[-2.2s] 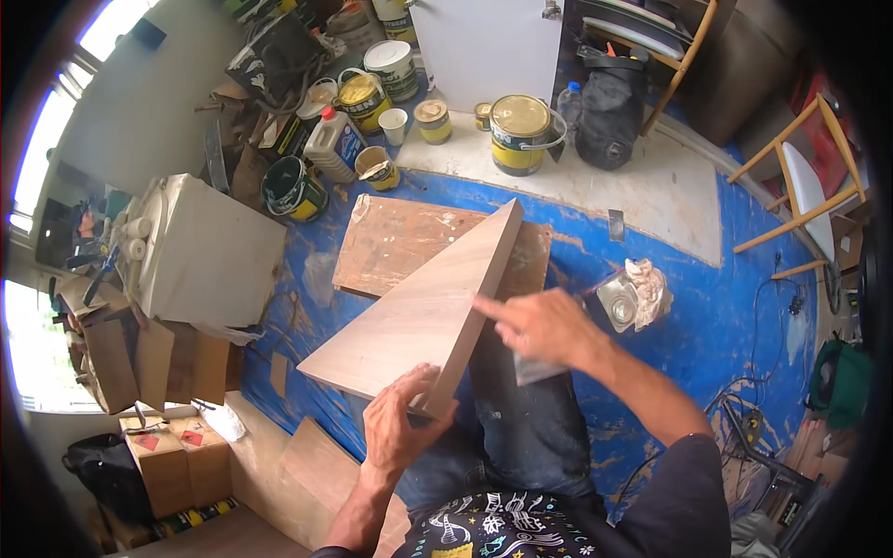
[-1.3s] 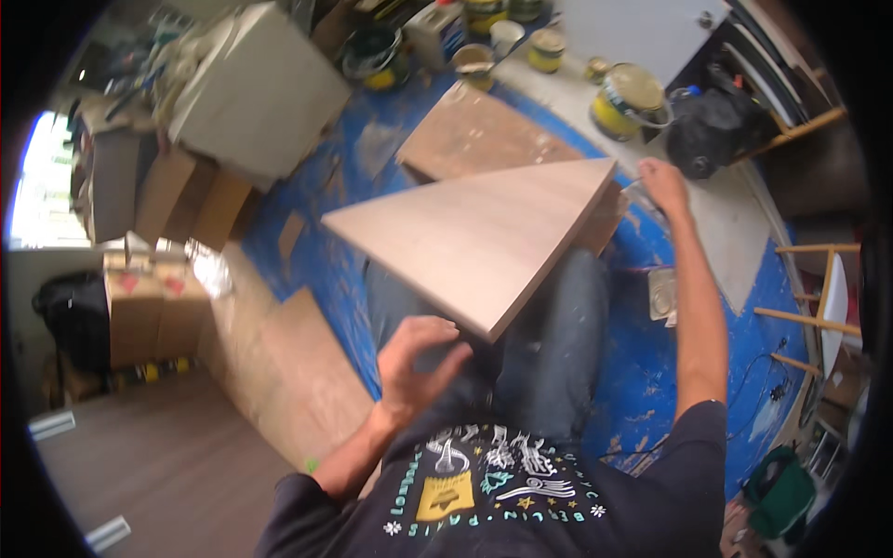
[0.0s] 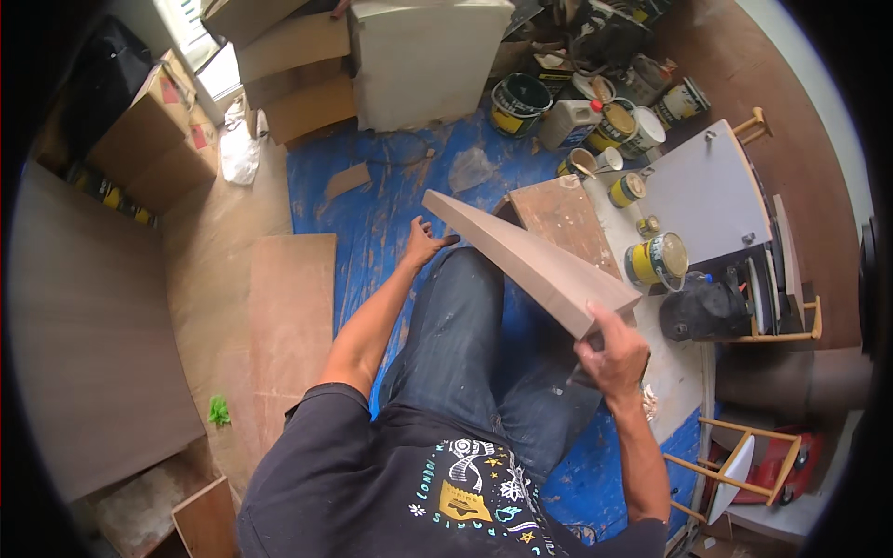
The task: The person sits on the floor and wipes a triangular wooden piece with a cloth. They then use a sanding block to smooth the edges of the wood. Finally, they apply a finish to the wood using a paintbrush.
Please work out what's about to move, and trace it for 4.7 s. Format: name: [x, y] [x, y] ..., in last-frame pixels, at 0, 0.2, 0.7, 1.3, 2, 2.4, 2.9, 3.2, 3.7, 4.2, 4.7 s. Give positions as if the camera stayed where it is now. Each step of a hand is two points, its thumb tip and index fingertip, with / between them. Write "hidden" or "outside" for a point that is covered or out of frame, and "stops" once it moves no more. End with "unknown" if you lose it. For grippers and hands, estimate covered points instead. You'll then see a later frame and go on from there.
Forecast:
triangular wooden board: [547, 272] [540, 243] [594, 239] [667, 279] [610, 360] [644, 230] [618, 253] [596, 266] [585, 255] [597, 257] [599, 260]
dark grey sanding block: [586, 368] [628, 321] [735, 332] hidden [756, 444] [716, 475] [524, 450] [581, 458] stops
crumpled off-white cloth: [649, 402] [649, 402] [649, 402] [649, 402] [649, 402] [649, 402] [649, 402] [649, 402] [647, 340] [621, 286] [625, 293]
left hand: [457, 237]/[423, 218] [473, 223]/[452, 206] [461, 193]/[470, 177] [454, 233]/[448, 187] [681, 268]/[711, 228] [675, 211]/[692, 177] [639, 231]/[638, 202] [618, 247]/[619, 219] [614, 226]/[612, 204] [631, 225]/[627, 205] [630, 237]/[625, 210]
right hand: [584, 340]/[594, 305] [608, 274]/[615, 244] [684, 274]/[688, 239] [760, 242]/[758, 217] [807, 303]/[814, 285] [723, 440]/[697, 446] [544, 443]/[533, 448] [637, 421]/[650, 431] [655, 345]/[664, 341] [631, 282]/[634, 283] [631, 290]/[632, 290]

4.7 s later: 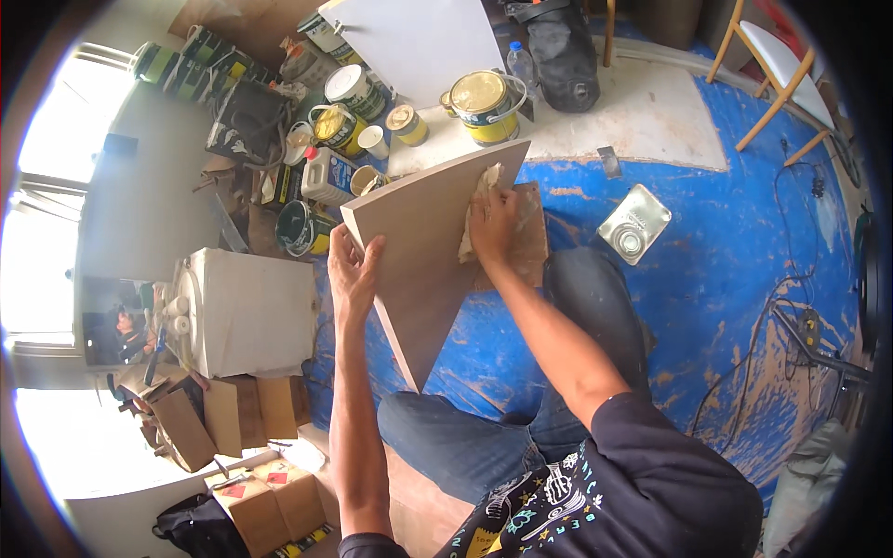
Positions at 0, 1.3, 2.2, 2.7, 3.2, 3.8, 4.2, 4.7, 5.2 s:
triangular wooden board: [423, 248] [420, 270] [419, 262] [419, 252] [420, 251] [417, 258] [422, 256] [423, 249] [416, 259]
crumpled off-white cloth: [480, 206] [437, 194] [465, 183] [480, 235] [483, 234] [443, 382] [445, 387] [426, 392] [454, 300]
left hand: [380, 236]/[361, 223] [377, 240]/[356, 230] [382, 239]/[359, 226] [370, 232]/[350, 230] [363, 227]/[346, 225] [362, 230]/[343, 228] [371, 227]/[347, 222] [380, 222]/[343, 217] [387, 232]/[355, 215]
right hand: [480, 197]/[482, 192] [417, 195]/[429, 199] [458, 171]/[465, 179] [479, 237]/[484, 209] [474, 258]/[481, 225] [455, 388]/[447, 381] [449, 385]/[446, 384] [428, 394]/[425, 393] [462, 291]/[453, 266]

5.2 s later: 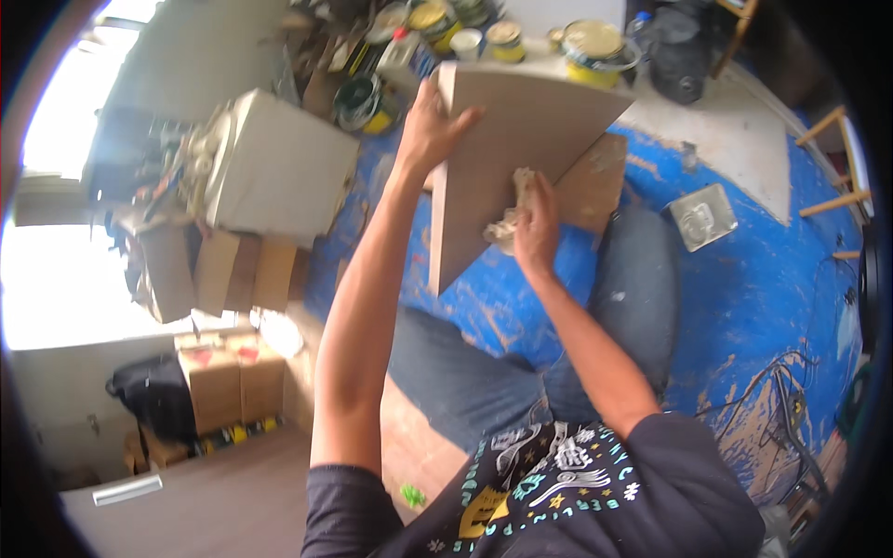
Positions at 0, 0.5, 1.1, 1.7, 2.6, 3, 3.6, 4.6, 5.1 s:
triangular wooden board: [500, 151] [531, 142] [520, 150] [535, 147] [481, 174] [453, 195] [452, 196] [438, 170] [450, 163]
crumpled off-white cloth: [513, 212] [484, 120] [581, 143] [631, 134] [690, 214] [696, 212] [701, 209] [617, 203] [568, 228]
left hand: [482, 111]/[451, 87] [437, 87]/[452, 98] [477, 121]/[459, 98] [487, 122]/[461, 87] [427, 167]/[429, 161] [405, 216]/[412, 208] [405, 219]/[414, 208] [428, 195]/[430, 189] [441, 196]/[438, 192]
right hand: [527, 204]/[530, 175] [480, 148]/[472, 105] [600, 126]/[613, 114] [646, 115]/[649, 109] [699, 235]/[692, 215] [707, 229]/[694, 205] [711, 229]/[698, 205] [636, 227]/[626, 196] [571, 252]/[563, 217]

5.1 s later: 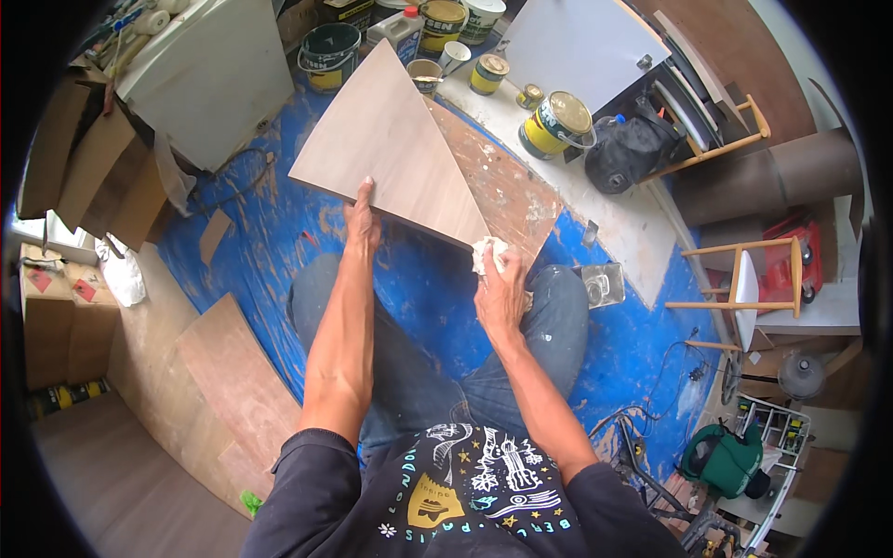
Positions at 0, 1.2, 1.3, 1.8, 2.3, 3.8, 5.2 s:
triangular wooden board: [391, 151] [395, 155] [388, 153] [383, 142] [411, 83] [480, 218] [516, 238]
crumpled off-white cloth: [488, 257] [502, 291] [520, 296] [589, 361] [589, 308] [514, 218] [645, 291]
left hand: [370, 179]/[360, 173] [370, 178]/[359, 175] [365, 177]/[356, 173] [365, 172]/[356, 159] [372, 96]/[363, 78] [499, 230]/[497, 197] [505, 269]/[508, 232]
right hand: [483, 279]/[490, 245] [503, 294]/[508, 273] [520, 299]/[522, 279] [601, 347]/[605, 336] [596, 308]/[603, 288] [517, 247]/[512, 218] [653, 287]/[651, 256]

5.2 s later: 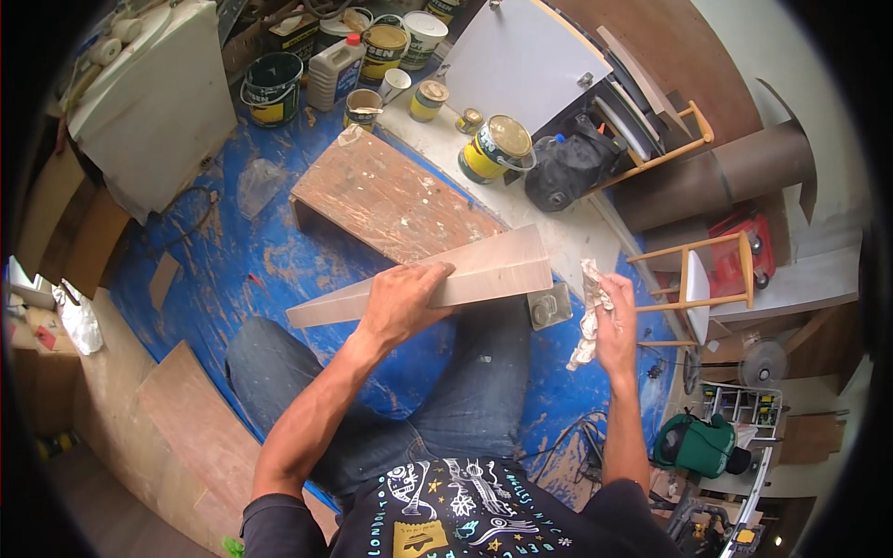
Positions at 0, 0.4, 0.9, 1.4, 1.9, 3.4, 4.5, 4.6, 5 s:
triangular wooden board: [458, 275] [468, 273] [468, 262] [487, 237] [506, 253] [510, 257] [502, 252] stops
crumpled off-white cloth: [590, 312] [569, 284] [542, 279] [509, 256] [528, 254] [532, 251] [511, 250] [476, 304] [478, 295]
left hand: [449, 306]/[450, 270] [446, 304]/[450, 268] [465, 280]/[467, 238] [483, 256]/[473, 221] [492, 273]/[482, 238] [477, 285]/[475, 249] [472, 282]/[468, 246] [471, 283]/[475, 247] [455, 257]/[444, 229]
right hand: [598, 307]/[594, 278] [584, 282]/[574, 249] [553, 275]/[556, 249] [530, 271]/[526, 245] [541, 272]/[538, 254] [542, 257]/[542, 247] [531, 264]/[528, 252] [502, 324]/[493, 303] [501, 324]/[516, 308]

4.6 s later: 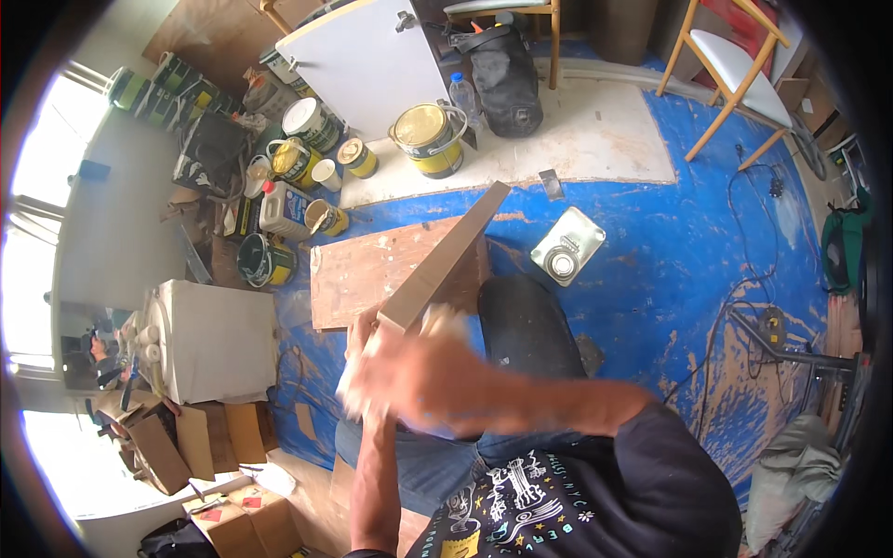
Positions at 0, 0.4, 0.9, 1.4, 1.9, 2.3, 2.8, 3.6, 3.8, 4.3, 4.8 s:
triangular wooden board: [435, 268] [429, 270] [413, 281] [414, 282] [406, 284] [404, 287] [410, 281] stops
dark grey sanding block: [589, 356] [589, 356] [589, 356] [569, 352] [635, 309] [522, 174] [500, 185] [490, 184] stops
crumpled off-white cloth: [384, 374] [415, 343] [557, 226] [573, 240] stops
left hand: [417, 328]/[391, 305] [384, 325]/[356, 316] [369, 312]/[339, 314] [381, 328]/[354, 317] [385, 338]/[355, 334] [385, 343]/[352, 337] [387, 350]/[353, 343] [390, 359]/[356, 349] [391, 361]/[356, 350] stops
right hand: [381, 394]/[361, 386] [441, 359]/[435, 343] [575, 231]/[576, 225] [569, 360]/[582, 340] [653, 296]/[653, 275] [508, 184]/[516, 152] [482, 195]/[489, 179] [476, 199]/[480, 180] stops

